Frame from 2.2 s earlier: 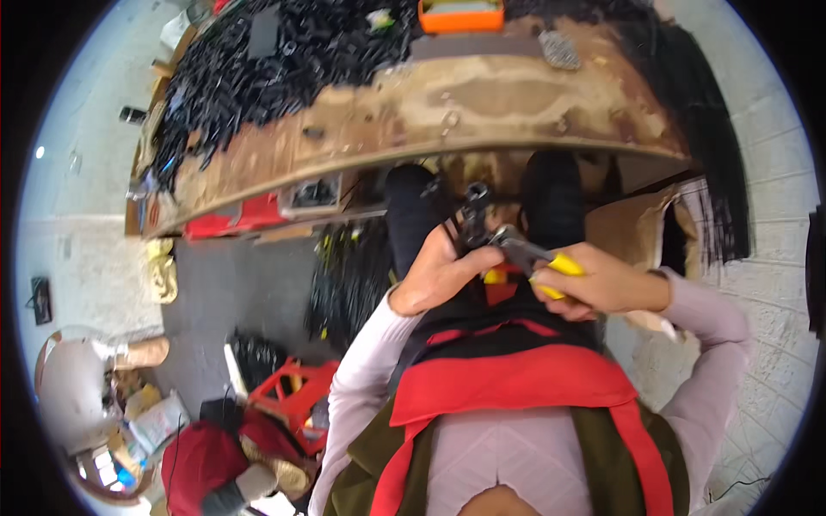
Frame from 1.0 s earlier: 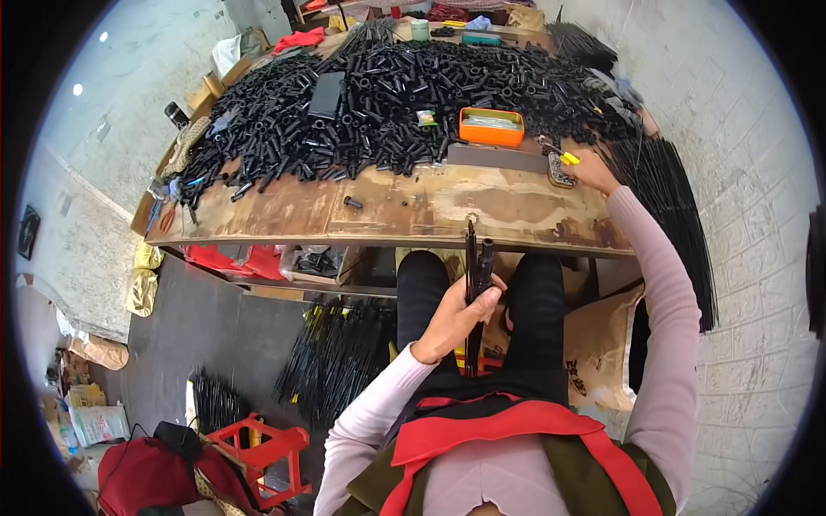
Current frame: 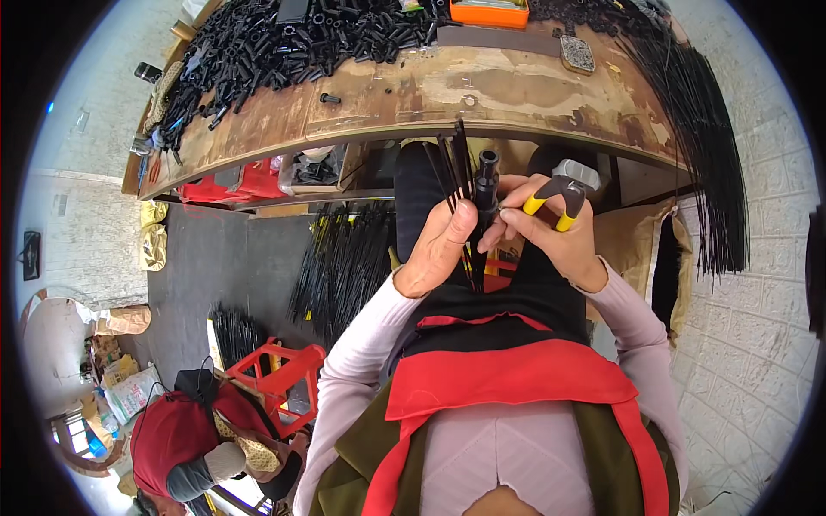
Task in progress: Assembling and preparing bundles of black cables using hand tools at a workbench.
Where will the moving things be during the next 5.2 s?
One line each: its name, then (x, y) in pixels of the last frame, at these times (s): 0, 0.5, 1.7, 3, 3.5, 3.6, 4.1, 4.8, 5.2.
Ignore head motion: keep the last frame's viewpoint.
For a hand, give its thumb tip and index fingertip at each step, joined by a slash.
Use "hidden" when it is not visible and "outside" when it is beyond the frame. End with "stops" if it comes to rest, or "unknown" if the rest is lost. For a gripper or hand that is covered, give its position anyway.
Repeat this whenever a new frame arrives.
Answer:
yellow-handled cutting pliers: (560, 193) (616, 162) (575, 192) (554, 234) (553, 220) (570, 213) (541, 183) (587, 104) (587, 104)
bundle of thin black rods with a plastic hub: (469, 210) (462, 195) (477, 201) (476, 205) (466, 195) (475, 190) (475, 177) (414, 163) (604, 218)
left hand: (466, 208)/(508, 183) (457, 177)/(497, 163) (483, 193)/(521, 177) (479, 197)/(513, 208) (466, 182)/(508, 188) (478, 180)/(517, 190) (473, 147)/(502, 159) (237, 154)/(280, 129) (444, 174)/(478, 171)
right hand: (510, 216)/(508, 209) (574, 159)/(579, 160) (516, 208)/(525, 189) (549, 241)/(534, 224) (541, 231)/(534, 217) (559, 224)/(549, 204) (549, 195)/(540, 165) (528, 311)/(517, 295) (687, 262)/(711, 233)

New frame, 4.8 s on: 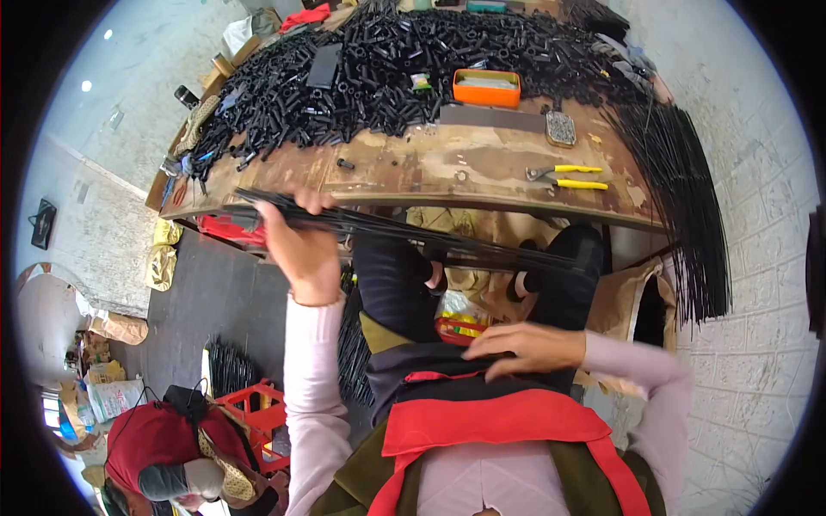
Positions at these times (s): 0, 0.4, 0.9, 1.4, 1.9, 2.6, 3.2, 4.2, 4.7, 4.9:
bundle of thin black rods with a plastic hub: (400, 230) (572, 277) (477, 284) (468, 278) (472, 270) (479, 229) (482, 233) (488, 273) stops
left hand: (257, 205)/(294, 190) (433, 241)/(463, 239) (473, 270)/(480, 254) (477, 272)/(470, 267) (474, 267)/(467, 260) (488, 226)/(491, 219) (496, 230)/(498, 226) (510, 263)/(525, 235) stops
right hand: (498, 362)/(488, 347) (647, 305)/(671, 275) (479, 281)/(483, 251) (476, 279)/(489, 264) (489, 280)/(502, 259) (507, 219)/(510, 209) (539, 111)/(539, 108) (533, 226)/(526, 215) (544, 230)/(537, 219) (536, 222)/(530, 217)

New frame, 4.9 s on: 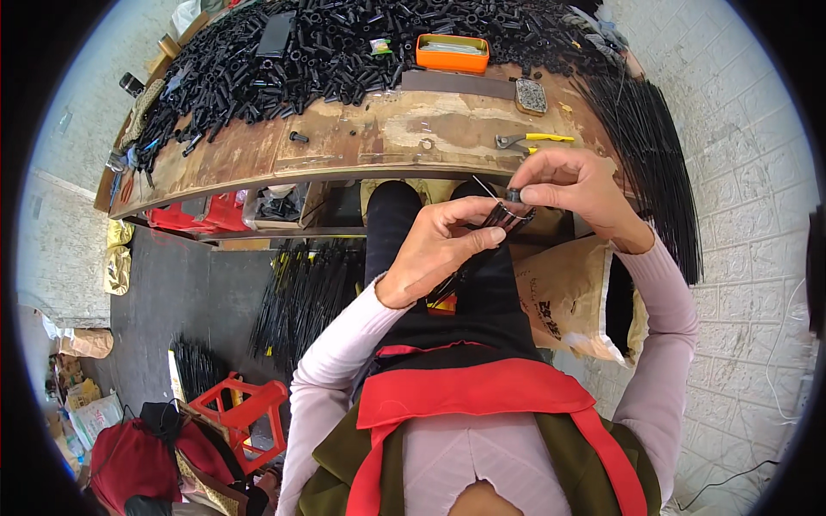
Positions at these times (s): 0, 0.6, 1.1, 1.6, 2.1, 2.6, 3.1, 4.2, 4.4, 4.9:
yellow-handled cutting pliers: (533, 142) (533, 142) (533, 142) (533, 142) (533, 142) (533, 142) (533, 142) (530, 150) (538, 150) (512, 254)
bundle of thin black rods with a plastic hub: (478, 250) (470, 248) (494, 243) (526, 264) (503, 235) (435, 243) (428, 227) (468, 206) (460, 210) (441, 268)
small round black plastic cap: (515, 196) (510, 201) (521, 213) (558, 234) (520, 199) (425, 178) (410, 154) (467, 178) (462, 179) (434, 231)
left hand: (502, 234)/(515, 210) (497, 231)/(503, 216) (506, 239)/(506, 221) (536, 249)/(537, 245) (511, 228)/(501, 212) (447, 206)/(417, 159) (409, 166)/(415, 141) (484, 190)/(482, 181) (486, 190)/(481, 178) (465, 242)/(468, 205)
right hand: (526, 196)/(518, 190) (517, 187)/(511, 192) (522, 229)/(526, 211) (560, 257)/(571, 230) (521, 227)/(532, 208) (440, 234)/(439, 229) (422, 221)/(423, 217) (537, 168)/(540, 139) (543, 163)/(550, 152) (517, 251)/(498, 209)

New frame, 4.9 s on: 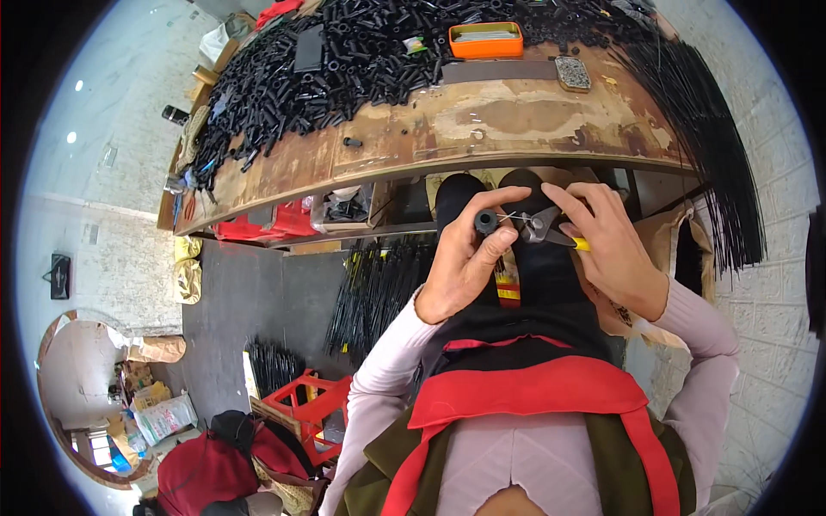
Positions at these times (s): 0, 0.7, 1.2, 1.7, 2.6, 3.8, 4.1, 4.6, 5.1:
yellow-handled cutting pliers: (568, 239) (560, 291) (579, 277) (599, 275) (555, 263) (582, 77) (566, 71) (591, 72) (555, 176)
bundle of thin black rods with a plastic hub: (497, 258) (492, 281) (514, 260) (532, 259) (500, 259) (506, 193) (510, 203) (491, 243) (477, 261)
small round black plastic cap: (487, 222) (491, 262) (518, 235) (531, 237) (492, 236) (496, 173) (506, 186) (492, 223) (473, 221)
left hand: (517, 231)/(518, 192) (519, 291)/(531, 247) (540, 255)/(555, 223) (556, 262)/(567, 235) (503, 248)/(519, 209) (509, 178)/(513, 165) (522, 187)/(525, 180) (495, 227)/(512, 193) (466, 223)/(500, 190)
right hand: (574, 236)/(550, 194) (557, 327)/(549, 287) (585, 323)/(570, 290) (598, 316)/(578, 290) (543, 278)/(544, 267) (589, 94)/(587, 82) (576, 84)/(574, 79) (571, 79)/(571, 85) (519, 214)/(522, 206)

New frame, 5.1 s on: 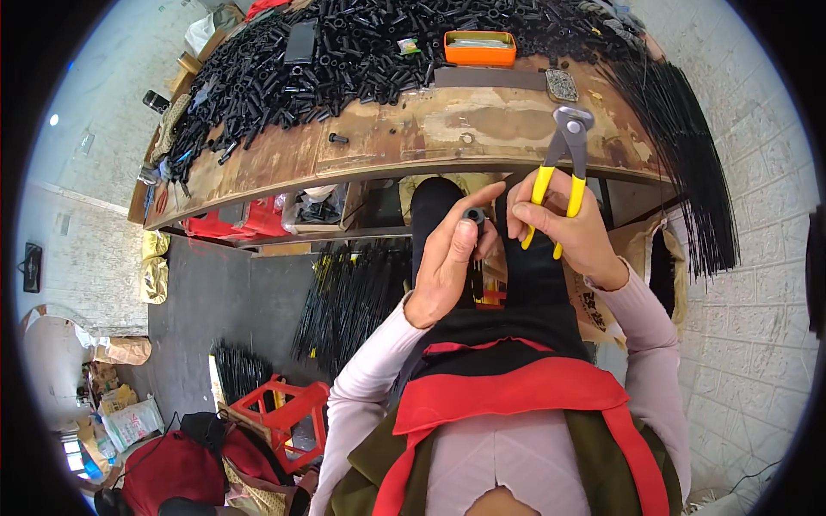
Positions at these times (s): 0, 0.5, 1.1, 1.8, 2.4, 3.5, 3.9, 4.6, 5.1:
yellow-handled cutting pliers: (561, 177) (584, 213) (591, 219) (569, 241) (568, 248) (505, 219) (515, 224) (516, 258) (520, 264)
bundle of thin black rods with a plastic hub: (475, 258) (499, 259) (500, 258) (497, 240) (496, 250) hidden hidden hidden hidden
small round black plastic cap: (472, 218) (503, 215) (510, 214) (505, 202) (502, 210) hidden hidden hidden hidden
small green and white snack packet: (408, 46) (408, 46) (408, 46) (408, 46) (408, 46) (408, 46) (408, 46) (408, 46) (448, 101)
left hand: (469, 219)/(497, 190) (497, 215)/(525, 203) (509, 217)/(530, 196) (507, 208)/(529, 215) (501, 215)/(512, 226) unknown
right hand: (519, 213)/(520, 206) (532, 229)/(537, 214) (540, 227)/(540, 215) (562, 252)/(565, 245) (564, 255)/(555, 258) (502, 205)/(491, 217) (508, 228)/(502, 229) (503, 268)/(506, 257) (506, 270)/(511, 260)

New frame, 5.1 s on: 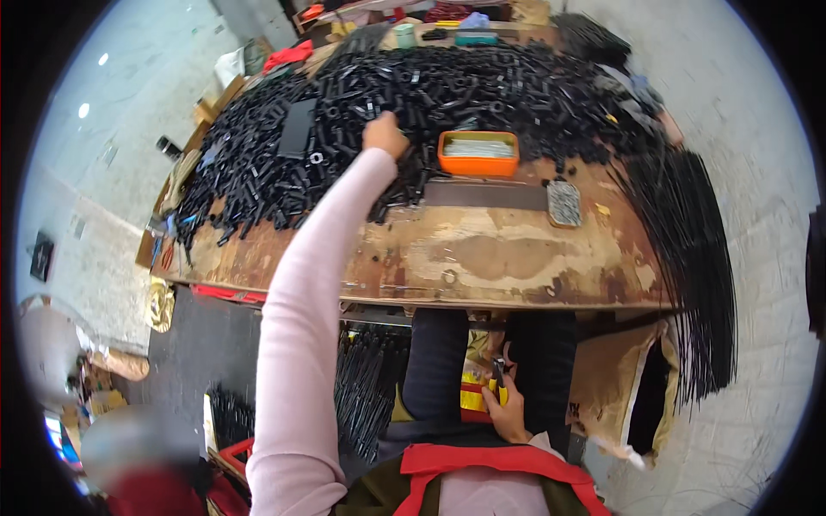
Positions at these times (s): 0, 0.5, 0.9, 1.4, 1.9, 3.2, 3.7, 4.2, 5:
yellow-handled cutting pliers: (499, 387) (603, 309) (602, 261) (603, 271) (602, 282) stops
small green and white snack packet: (435, 232) (477, 365) (459, 400) (454, 396) (464, 403) (479, 432) (483, 438) (485, 438) (461, 420)
left hand: (401, 138)/(393, 124) (470, 367)/(486, 326) (467, 414)/(474, 375) (454, 388)/(464, 381) (468, 393)/(469, 391) (480, 423)/(475, 419) (484, 423)/(479, 420) (491, 421)/(487, 424) (458, 402)/(464, 404)
right hand: (486, 391)/(493, 379) (599, 313)/(612, 288) (596, 267)/(609, 250) (597, 276)/(603, 257) (485, 394)/(482, 387) (490, 418)/(493, 422) (488, 429)/(490, 430) (488, 430)/(494, 433) (470, 407)/(472, 414)

